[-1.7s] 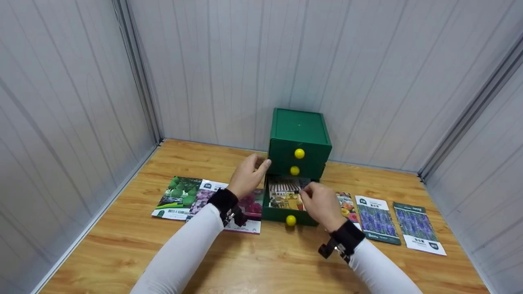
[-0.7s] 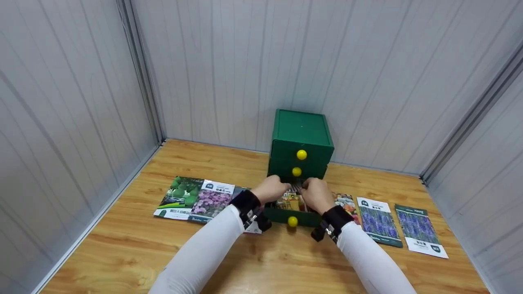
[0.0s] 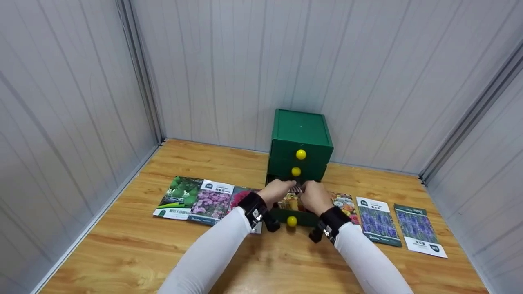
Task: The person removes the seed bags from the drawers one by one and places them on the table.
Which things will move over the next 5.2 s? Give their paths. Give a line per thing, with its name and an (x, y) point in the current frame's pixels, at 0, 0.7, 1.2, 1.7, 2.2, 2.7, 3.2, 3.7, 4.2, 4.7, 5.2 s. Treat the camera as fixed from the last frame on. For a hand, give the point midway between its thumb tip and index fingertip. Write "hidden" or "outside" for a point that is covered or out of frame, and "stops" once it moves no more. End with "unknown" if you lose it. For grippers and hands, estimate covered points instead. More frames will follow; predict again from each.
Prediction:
pink seed packet with striped awning illustration: (292, 199) (292, 197) (291, 191) (288, 195) (284, 202) (279, 214) (266, 233) (256, 248) (249, 256) stops
left hand: (287, 182) (284, 177) (274, 170) (273, 175) (268, 185) (259, 201) (244, 220) (234, 233) (231, 235) (226, 240) (227, 236)
right hand: (299, 193) (301, 186) (305, 185) (303, 192) (301, 201) (297, 214) (285, 233) (275, 246) (269, 254) (266, 256) (264, 252)

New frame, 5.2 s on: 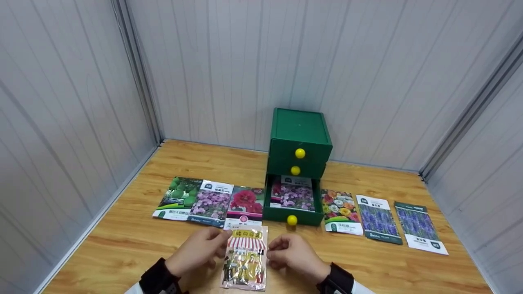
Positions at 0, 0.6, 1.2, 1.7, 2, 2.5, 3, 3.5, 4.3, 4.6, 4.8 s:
left hand: (227, 236) (225, 234) (224, 237) (223, 239) (224, 237) (227, 237) (227, 236) (226, 234) (260, 188) (274, 180) (280, 179)
right hand: (264, 252) (264, 254) (263, 257) (262, 261) (261, 256) (260, 254) (260, 253) (269, 250) (308, 194) (306, 188) (303, 188)

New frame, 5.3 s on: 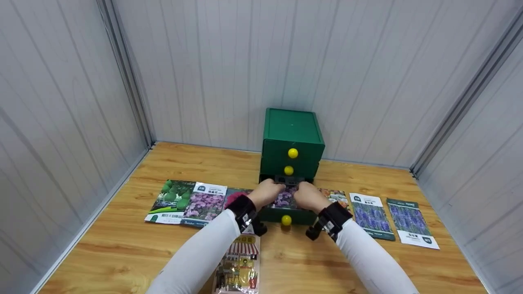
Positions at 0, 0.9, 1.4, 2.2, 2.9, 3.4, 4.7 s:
seed packet with small purple-pink flowers: (285, 197) (285, 195) (285, 191) (284, 191) (285, 196) (285, 200) (285, 230)
left hand: (280, 184) (275, 181) (273, 181) (262, 190) (267, 186) (268, 190) (264, 226)
right hand: (294, 191) (289, 188) (296, 185) (299, 190) (299, 194) (300, 199) (304, 226)

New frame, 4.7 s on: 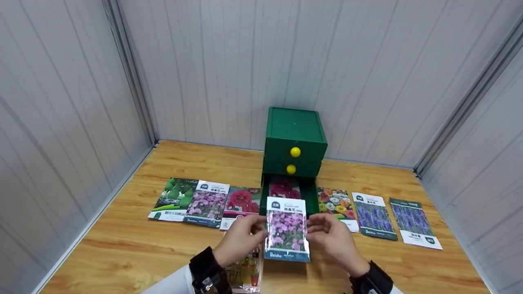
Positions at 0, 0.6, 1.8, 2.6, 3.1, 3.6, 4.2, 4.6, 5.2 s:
seed packet with small purple-pink flowers: (287, 229) (287, 245) (286, 258) (284, 260) stops
left hand: (266, 225) (265, 241) (265, 254) (259, 258) (262, 260) (261, 260) (266, 231) (273, 197) (281, 187)
right hand: (306, 225) (305, 240) (302, 249) (301, 248) (300, 250) (300, 251) (309, 234) (308, 205) (302, 188)

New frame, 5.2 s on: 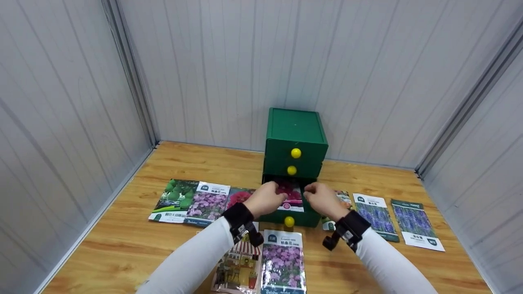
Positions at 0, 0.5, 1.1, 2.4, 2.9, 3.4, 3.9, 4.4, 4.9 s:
seed packet with red hollyhock flower: (290, 195) (291, 196) (291, 196) (290, 195) (290, 194) (293, 196) (298, 201) (303, 206) (308, 211)
left hand: (281, 189) (280, 193) (281, 198) (279, 186) (277, 183) (279, 189) (284, 197) (289, 203) (293, 208)
right hand: (303, 189) (298, 189) (297, 195) (298, 185) (301, 187) (304, 191) (311, 197) (317, 203) (322, 208)

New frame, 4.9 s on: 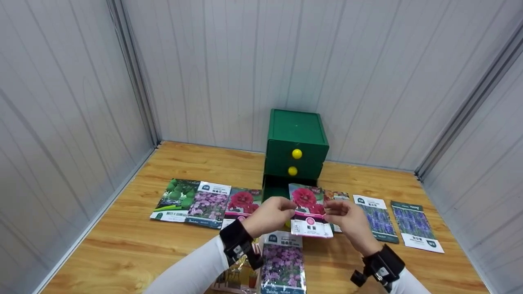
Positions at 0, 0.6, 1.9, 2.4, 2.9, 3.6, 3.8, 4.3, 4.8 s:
seed packet with red hollyhock flower: (309, 211) (319, 218) (331, 253) (329, 260) (329, 267) stops
left hand: (294, 208) (303, 218) (314, 257) (313, 263) (313, 269) (311, 271) (309, 269) (287, 246) (257, 194)
right hand: (323, 209) (334, 216) (346, 245) (343, 253) (343, 259) (342, 261) (341, 257) (329, 244) (297, 230)

